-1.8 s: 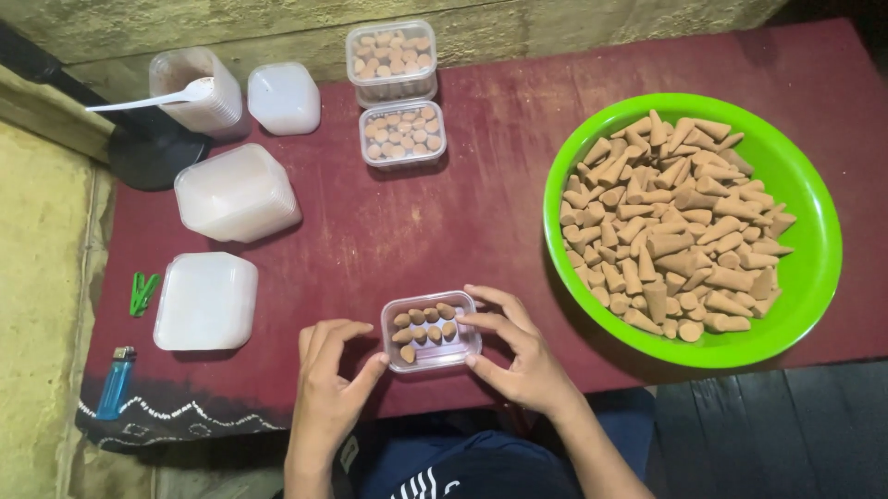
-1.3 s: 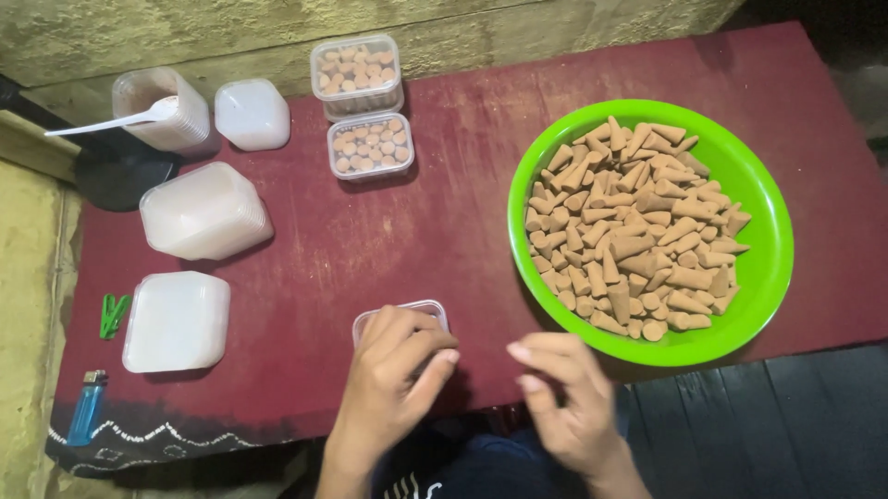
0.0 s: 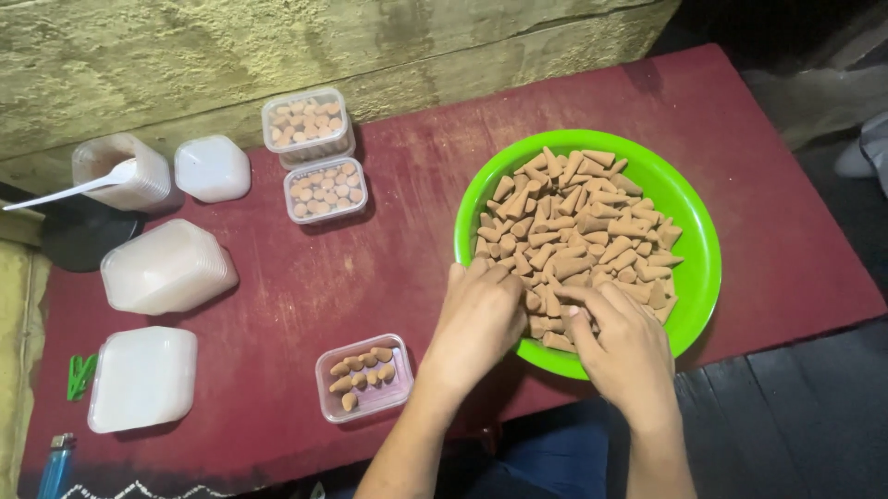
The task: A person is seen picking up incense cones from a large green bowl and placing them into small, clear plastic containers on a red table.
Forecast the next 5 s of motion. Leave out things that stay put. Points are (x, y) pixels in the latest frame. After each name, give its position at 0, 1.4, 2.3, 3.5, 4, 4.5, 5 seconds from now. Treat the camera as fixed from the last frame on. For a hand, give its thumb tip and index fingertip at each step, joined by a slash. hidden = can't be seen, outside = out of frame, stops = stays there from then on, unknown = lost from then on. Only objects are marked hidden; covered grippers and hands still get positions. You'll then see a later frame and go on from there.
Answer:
brown incense cone: hidden (528, 377) (474, 391) (547, 301) (509, 369) (470, 394) (391, 397)
left hand: (512, 303)/(508, 308) (536, 395)/(515, 384) (445, 380)/(476, 403) (507, 274)/(511, 263) (485, 384)/(496, 368) (399, 397)/(412, 383) (320, 411)/(313, 374)
right hand: (576, 312)/(558, 293) (521, 385)/(526, 366) (464, 405)/(470, 381) (549, 313)/(543, 281) (508, 378)/(504, 352) (460, 411)/(456, 364) (383, 413)/(371, 398)

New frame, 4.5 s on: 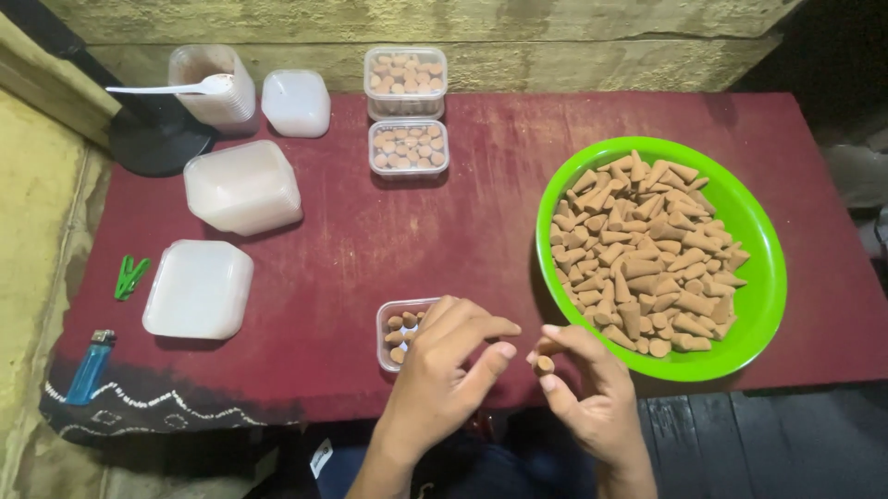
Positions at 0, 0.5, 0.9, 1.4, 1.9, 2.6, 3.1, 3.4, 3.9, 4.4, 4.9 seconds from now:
brown incense cone: (544, 365) (453, 356) (420, 353) stops
left hand: (511, 343)/(517, 335) (398, 351)/(391, 316) (362, 355)/(379, 307) (363, 359)/(380, 309) (374, 354)/(385, 311) (471, 326)/(473, 314) (610, 313)/(604, 312) (594, 301)/(609, 287) (570, 263)/(582, 253) (567, 256)/(573, 260) (568, 250)/(594, 250)
right hand: (543, 376)/(546, 330) (451, 368)/(443, 351) (424, 358)/(417, 351) (414, 350)/(421, 352) (459, 348)/(451, 334) (644, 320)/(634, 308) (674, 325)/(652, 300) (674, 319)/(647, 297) (627, 318)/(625, 281) (624, 316)/(618, 296) (626, 317)/(620, 295)

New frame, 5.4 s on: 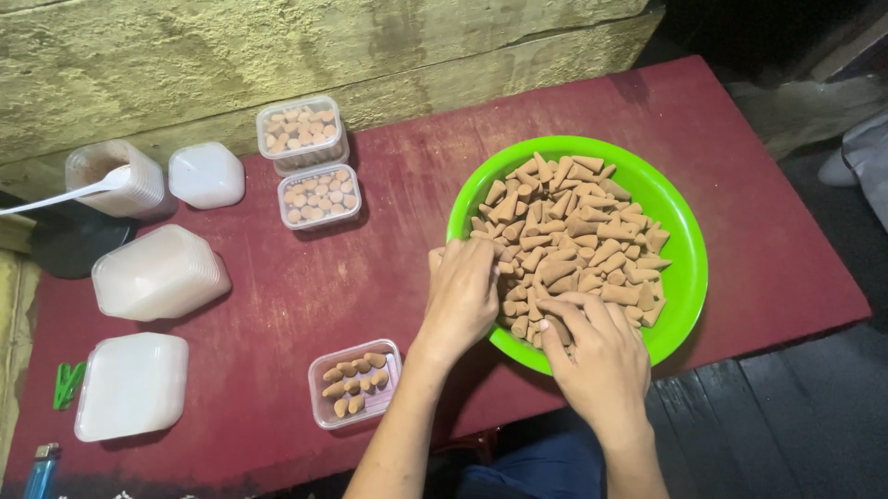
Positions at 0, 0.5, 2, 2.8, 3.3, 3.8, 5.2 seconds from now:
left hand: (485, 269)/(495, 274) (505, 266)/(499, 261) (556, 327)/(581, 325) (557, 315)/(573, 301) (554, 296)/(560, 266) (555, 299)/(563, 289) (572, 312)/(570, 302)
right hand: (548, 326)/(542, 304) (627, 323)/(626, 296) (620, 299)/(614, 278) (630, 294)/(620, 279) (605, 328)/(592, 325) (592, 333)/(595, 321) (632, 308)/(614, 287)

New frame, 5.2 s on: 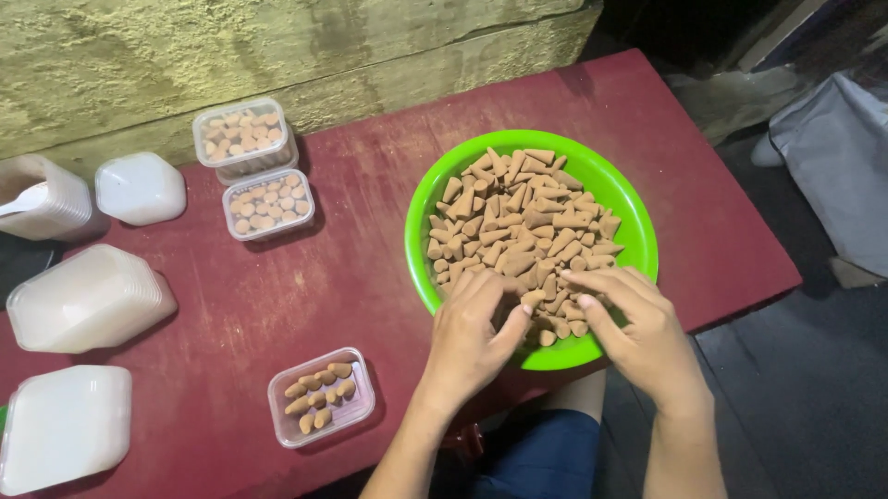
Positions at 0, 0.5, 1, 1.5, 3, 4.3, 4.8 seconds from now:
brown incense cone: (531, 298) (524, 300) (523, 298) (517, 295) (516, 298) (379, 406) (340, 387)
left hand: (527, 307)/(524, 297) (512, 317)/(504, 310) (512, 312)/(503, 308) (504, 306)/(516, 277) (497, 303)/(520, 275) (356, 404)/(365, 413) (225, 443)/(246, 440)
right hand: (584, 298)/(565, 279) (590, 317)/(589, 308) (565, 332)/(585, 319) (585, 335)/(568, 314) (593, 324)/(589, 301) (381, 430)/(369, 428) (347, 406)/(334, 398)

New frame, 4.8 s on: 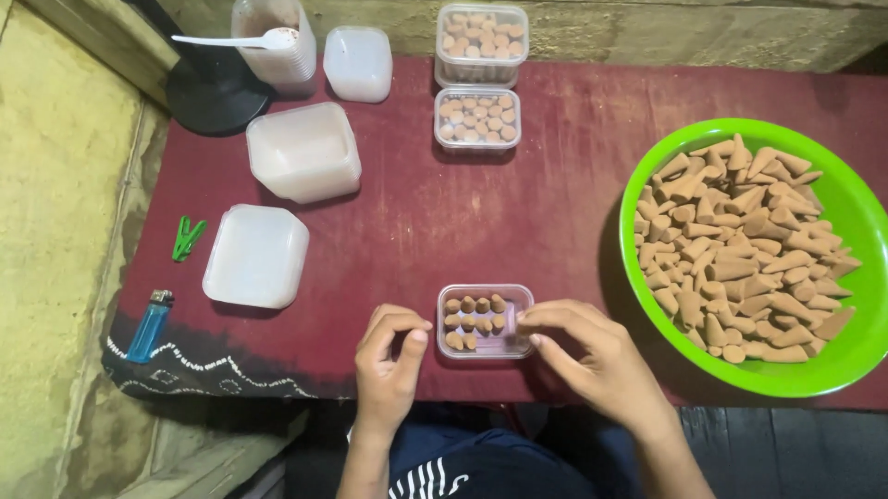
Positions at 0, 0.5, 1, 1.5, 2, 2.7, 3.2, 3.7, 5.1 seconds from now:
brown incense cone: (522, 319) (491, 336) (486, 340) stops
left hand: (420, 328)/(427, 333) (437, 320)/(440, 301) (436, 312)/(439, 302) (432, 320)/(440, 306) (479, 368)/(465, 290) (476, 366)/(469, 292) (452, 339)/(449, 277) (554, 336)/(549, 306) (742, 332)/(755, 314)
right hand: (535, 339)/(522, 327) (508, 352)/(487, 338) (489, 341)/(487, 345) (518, 381)/(523, 351) (503, 368)/(502, 337) (507, 370)/(502, 322) (554, 396)/(542, 368) (737, 392)/(722, 377) (767, 349)/(768, 323)

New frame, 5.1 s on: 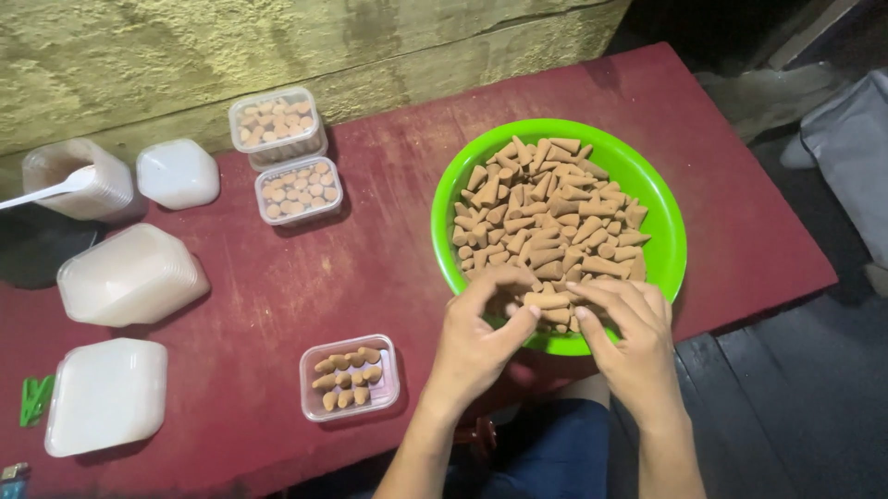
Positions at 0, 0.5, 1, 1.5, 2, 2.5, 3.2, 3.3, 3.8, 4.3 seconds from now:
brown incense cone: (547, 299) (471, 363) (446, 358) (381, 387) (370, 386) (364, 387) (374, 379) stops
left hand: (531, 309)/(534, 289) (445, 358)/(467, 360) (368, 372)/(395, 370) (272, 383)/(288, 373) (246, 389)/(262, 375) (248, 388)/(263, 375) (261, 391)/(272, 350) (258, 389)/(276, 350) (267, 372)/(282, 362) (271, 373)/(287, 375)
right hand: (580, 310)/(573, 287) (469, 373)/(468, 350) (438, 365)/(448, 354) (376, 394)/(370, 386) (373, 396)/(362, 384) (374, 393)/(357, 383) (396, 389)/(383, 365) (400, 389)/(383, 372) (421, 359)/(412, 340) (415, 363)/(402, 368)

